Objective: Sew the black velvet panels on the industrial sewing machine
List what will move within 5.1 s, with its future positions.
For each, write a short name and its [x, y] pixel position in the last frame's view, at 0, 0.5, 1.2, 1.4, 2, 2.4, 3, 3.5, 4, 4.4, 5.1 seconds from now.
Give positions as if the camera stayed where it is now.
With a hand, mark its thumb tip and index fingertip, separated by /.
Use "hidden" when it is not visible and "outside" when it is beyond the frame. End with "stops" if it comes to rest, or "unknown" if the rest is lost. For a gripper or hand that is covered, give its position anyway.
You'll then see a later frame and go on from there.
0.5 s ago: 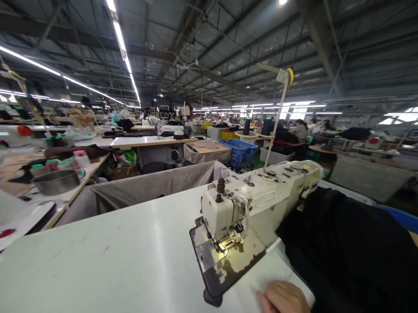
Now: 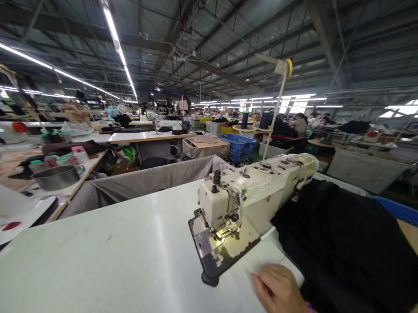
right hand: [256, 275]/[264, 295] [266, 289]/outside outside outside outside outside outside outside outside outside outside

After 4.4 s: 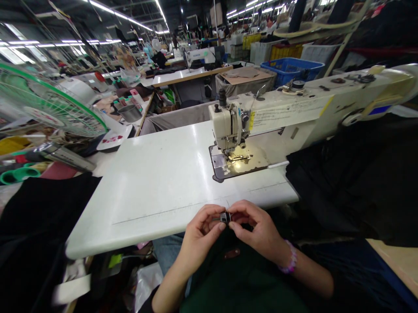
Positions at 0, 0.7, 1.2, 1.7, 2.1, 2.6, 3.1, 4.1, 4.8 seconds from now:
metal bobbin case with bobbin: [225, 217] [218, 216] [217, 221] [219, 217] [221, 217] [221, 217] [221, 218] [219, 220] [218, 221]
left hand: [225, 224]/[225, 212] [218, 217]/[219, 206] [217, 222]/[220, 212] [218, 221]/[219, 209] stops
right hand: [232, 223]/[227, 215] [233, 223]/[227, 198] [233, 205]/[233, 211] [224, 218]/[224, 215] [225, 218]/[224, 214] [225, 219]/[224, 216] [224, 220]/[224, 217] [221, 220]/[225, 222] [227, 219]/[226, 229]

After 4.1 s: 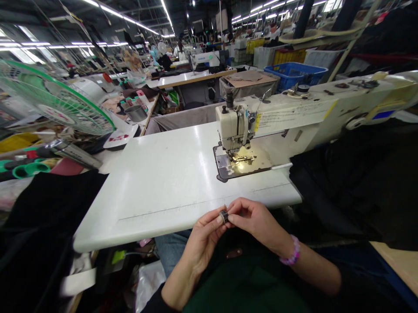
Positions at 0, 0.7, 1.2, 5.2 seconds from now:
metal bobbin case with bobbin: [224, 217] [223, 219] [218, 227] hidden
left hand: [225, 219]/[225, 209] [226, 220]/[227, 211] [222, 225]/[217, 216] [267, 214]/[284, 191]
right hand: [226, 217]/[230, 219] [232, 217]/[231, 226] [227, 234]/[216, 222] outside

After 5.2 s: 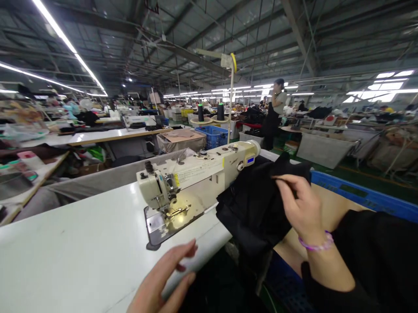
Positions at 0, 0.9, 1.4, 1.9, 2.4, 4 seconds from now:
black velvet panel: [271, 196] [128, 240] [103, 241] [66, 226] outside [140, 282]
left hand: [189, 276]/[196, 243] [116, 205]/[115, 208] [46, 245]/[57, 249] unknown
right hand: [280, 183]/[277, 178] [156, 228]/[166, 207] [167, 213]/[168, 210] [155, 204]/[151, 201] [186, 296]/[202, 308] unknown

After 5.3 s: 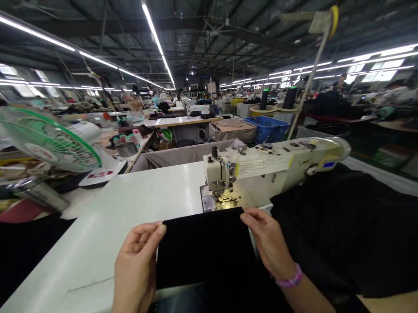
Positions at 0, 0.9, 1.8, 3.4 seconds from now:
black velvet panel: [206, 250] [185, 257] [201, 242] [192, 201]
left hand: [168, 227]/[155, 229] [194, 197]/[189, 195] [214, 199]/[213, 197] [215, 220]/[219, 215]
right hand: [242, 215]/[242, 212] [226, 268]/[229, 265] [240, 258]/[229, 258] [224, 216]/[220, 217]

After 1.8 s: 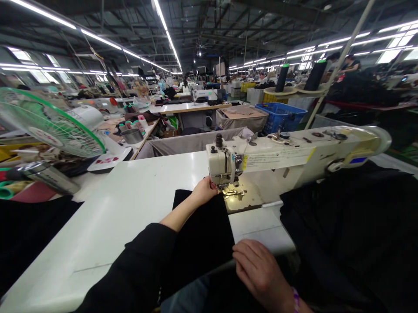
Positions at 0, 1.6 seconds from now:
black velvet panel: [201, 237] [193, 193]
left hand: [217, 192]/[216, 190] [217, 214]/[222, 209]
right hand: [242, 259]/[230, 258] [227, 210]/[223, 211]

